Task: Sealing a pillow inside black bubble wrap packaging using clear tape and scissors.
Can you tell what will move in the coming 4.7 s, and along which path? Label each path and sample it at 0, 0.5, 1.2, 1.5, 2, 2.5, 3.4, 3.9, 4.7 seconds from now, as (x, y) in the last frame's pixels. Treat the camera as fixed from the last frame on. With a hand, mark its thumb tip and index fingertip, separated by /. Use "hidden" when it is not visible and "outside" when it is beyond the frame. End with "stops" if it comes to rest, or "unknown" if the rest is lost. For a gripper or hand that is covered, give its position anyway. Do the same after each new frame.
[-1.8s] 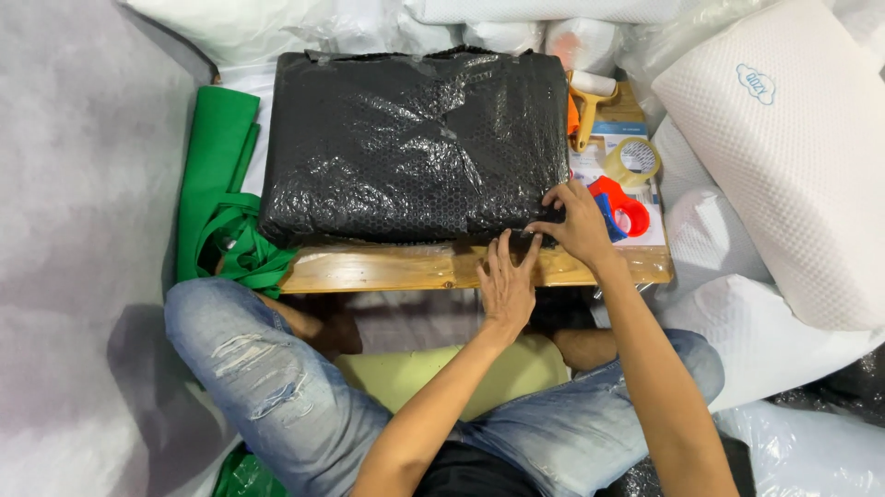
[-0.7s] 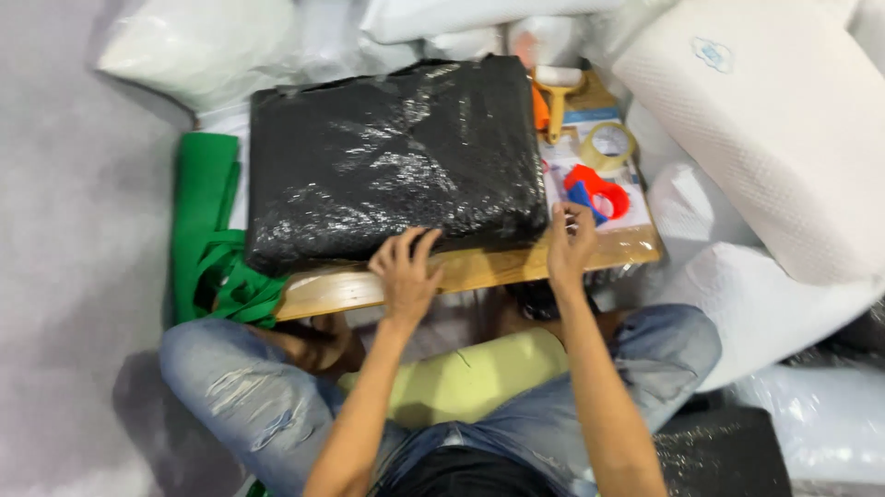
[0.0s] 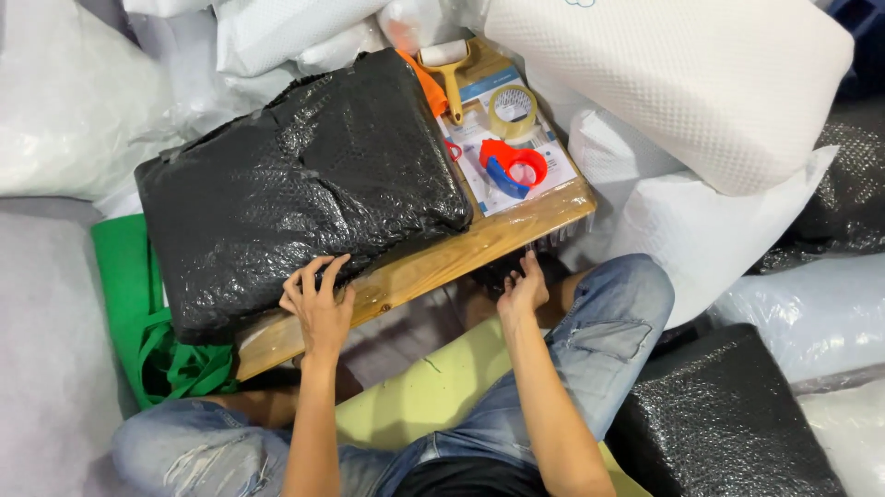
strip of clear tape: (531, 250) (532, 245) (387, 264) (318, 272) (295, 275) (307, 253) (306, 297) (323, 288) hidden
left hand: (345, 286)/(345, 260) (342, 290)/(345, 260) (318, 298)/(304, 279) (317, 299)/(304, 287) (313, 299)/(305, 300) (295, 291)/(290, 296) (357, 311)/(328, 289) (355, 311)/(331, 292) (352, 314)/(332, 302)
right hand: (530, 252)/(528, 259) (530, 249)/(535, 249) (361, 291)/(336, 269) (348, 289)/(322, 266) (341, 286)/(302, 275) (342, 278)/(308, 258) (309, 297)/(306, 295) (328, 283)/(325, 278) (324, 285)/(326, 275)

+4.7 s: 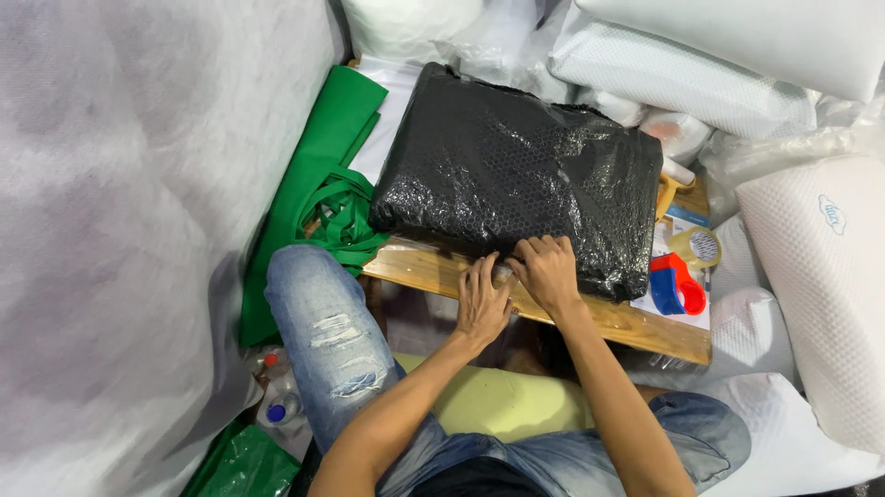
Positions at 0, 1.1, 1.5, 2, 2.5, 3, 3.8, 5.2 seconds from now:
left hand: (507, 299)/(513, 280) (505, 299)/(514, 277) (506, 300)/(513, 278) (505, 299)/(520, 266) (505, 296)/(524, 266) (505, 298)/(526, 267) (506, 293)/(517, 272) (434, 145)/(421, 128)
right hand: (511, 262)/(522, 257) (510, 256)/(525, 257) (508, 257)/(530, 245) (513, 254)/(537, 234) (522, 246)/(537, 235) (518, 239)/(537, 234) (515, 261)/(540, 236) (639, 200)/(669, 192)

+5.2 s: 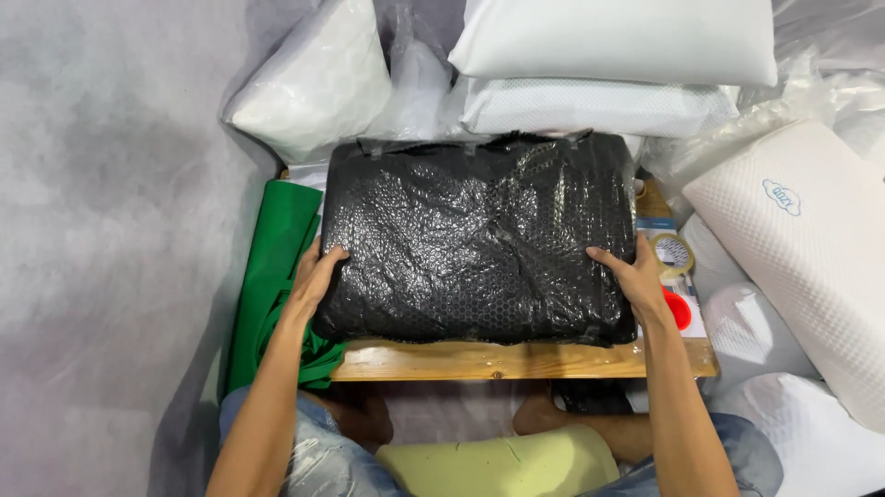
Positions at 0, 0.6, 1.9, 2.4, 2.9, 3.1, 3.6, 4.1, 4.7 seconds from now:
pillow wrapped in black bubble wrap: (478, 239) (478, 253) (477, 268) (477, 264) (477, 264) (477, 264) (480, 266) (485, 282) outside
left hand: (359, 253)/(349, 234) (300, 235)/(314, 239) (369, 276)/(333, 261) (439, 220)/(423, 196) (481, 199)/(476, 179) (408, 183)/(394, 167) (351, 239)/(332, 262) (366, 261)/(331, 263) (761, 429)/(742, 369)
right hand: (574, 251)/(605, 230) (663, 244)/(644, 242) (588, 294)/(605, 271) (506, 227)/(509, 204) (478, 198)/(479, 176) (541, 190)/(551, 174) (608, 269)/(624, 276) (603, 298)/(619, 290) outside

